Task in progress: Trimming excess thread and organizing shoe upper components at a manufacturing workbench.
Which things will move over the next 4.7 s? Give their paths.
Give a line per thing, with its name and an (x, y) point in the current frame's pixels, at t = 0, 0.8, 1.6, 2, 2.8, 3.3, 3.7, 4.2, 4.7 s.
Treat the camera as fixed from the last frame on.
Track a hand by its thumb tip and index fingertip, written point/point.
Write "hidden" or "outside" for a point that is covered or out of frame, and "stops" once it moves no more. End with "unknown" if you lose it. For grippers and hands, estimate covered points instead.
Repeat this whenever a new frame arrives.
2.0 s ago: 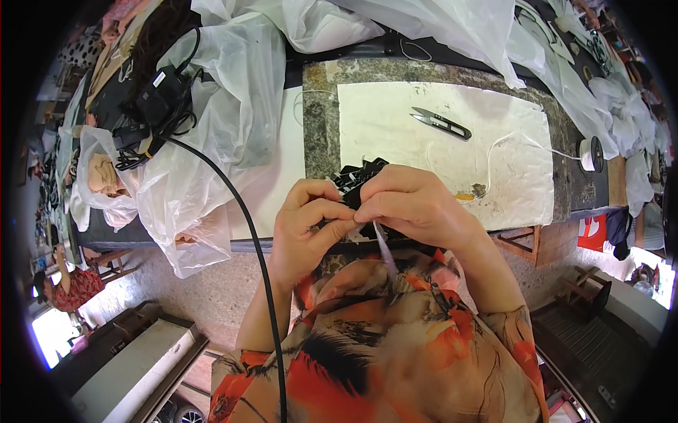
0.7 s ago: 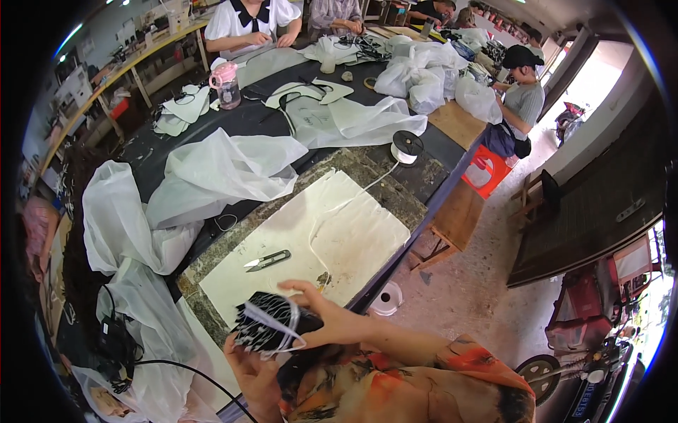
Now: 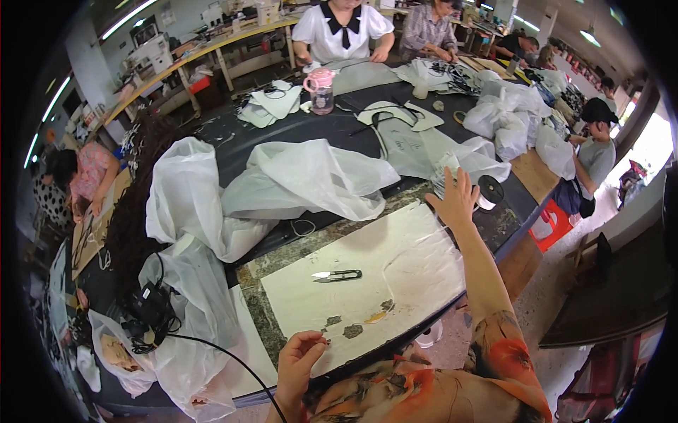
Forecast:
translucent white plastic bag: (312, 180) (319, 195) (299, 202) (286, 199) (295, 208) (319, 206) (298, 213) (296, 223) (294, 224)
left hand: (322, 345)/(320, 335) (279, 236)/(276, 222) (206, 204)/(216, 184) (198, 200)/(218, 185) (259, 237)/(234, 197) (272, 246)/(253, 201) (232, 241)/(217, 194) (242, 251)/(229, 199) (244, 247)/(232, 195)
right hand: (433, 199)/(447, 169) (286, 253)/(282, 247) (288, 154)/(279, 144) (270, 153)/(265, 149) (264, 173)/(263, 166) (275, 179)/(275, 170) (285, 177)/(287, 166) (290, 176)/(292, 163) (298, 175)/(301, 160)

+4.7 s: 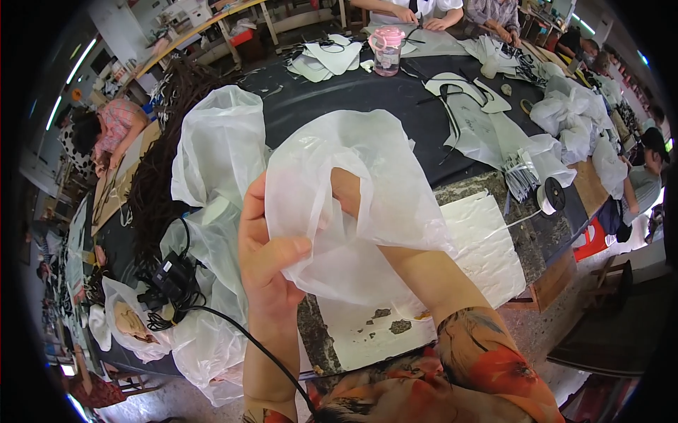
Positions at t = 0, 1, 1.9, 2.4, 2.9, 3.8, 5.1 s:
translucent white plastic bag: (355, 201) (359, 184) (359, 184) (365, 191) (388, 139) (383, 164) (383, 164)
stack of grey and black shoe pieces: hidden hidden (439, 325) (363, 315) (358, 312) (374, 346) (370, 349)
yellow rubber band: hidden hidden (435, 332) (354, 321) (359, 329) (375, 337) (369, 335)
left hand: (304, 241)/(287, 164) (305, 218)/(286, 173) (264, 205)/(290, 178) (385, 351)/(341, 282) (369, 341)/(335, 287) (356, 353)/(366, 338) (360, 356)/(357, 339)
right hand: (366, 143)/(368, 125) (344, 163)/(347, 137) (472, 336)/(428, 284) (367, 317)/(362, 293) (479, 140)/(492, 128) (393, 321)/(381, 309) (387, 336)/(386, 331)

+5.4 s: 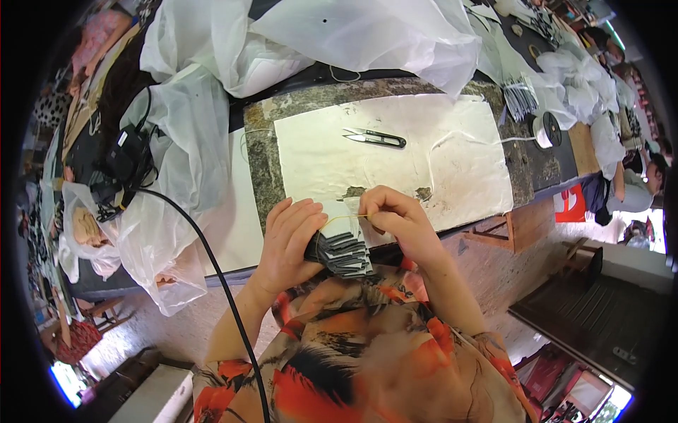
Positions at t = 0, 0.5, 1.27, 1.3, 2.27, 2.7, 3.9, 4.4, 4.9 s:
stack of grey and black shoe pieces: (341, 239) (335, 240) (354, 204) (355, 204) (318, 191) (323, 182) (339, 135) (331, 141) (331, 141)
smaller stack of grey and black shoe pieces: hidden hidden hidden hidden hidden hidden hidden (319, 112) (362, 193)
yellow rubber band: (344, 217) (262, 135) stops
black thread snips: (376, 139) (376, 139) (376, 139) (376, 139) (376, 139) (403, 110) (413, 106) stops
left hand: (325, 251)/(324, 215) (328, 254)/(321, 215) (335, 209)/(339, 189) (334, 209)/(343, 192) (315, 215)/(290, 148) (316, 199)/(310, 143) (331, 167)/(350, 104) (328, 149)/(325, 89) (356, 224)/(375, 180)
right hand: (371, 221)/(371, 219) (380, 277)/(379, 272) (369, 203)/(359, 164) (364, 211)/(355, 165) (353, 213)/(370, 155) (390, 136)/(396, 103) (366, 178)/(371, 173) (408, 163)/(404, 167) (440, 175)/(437, 178)

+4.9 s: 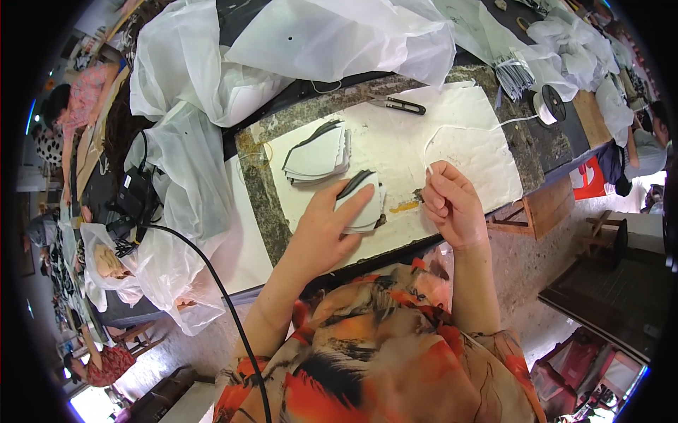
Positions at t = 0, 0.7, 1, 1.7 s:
smaller stack of grey and black shoe pieces: (360, 202) (359, 227) stops
thin white tape strip: (426, 152) (424, 167) (421, 176) (427, 192)
left hand: (359, 233)/(371, 188) (353, 260)/(359, 210) (363, 252)/(359, 214) (335, 261)/(333, 251)
right hand: (436, 173)/(434, 177) (394, 213)/(393, 213) (379, 240)/(380, 238) (379, 232)/(380, 231)

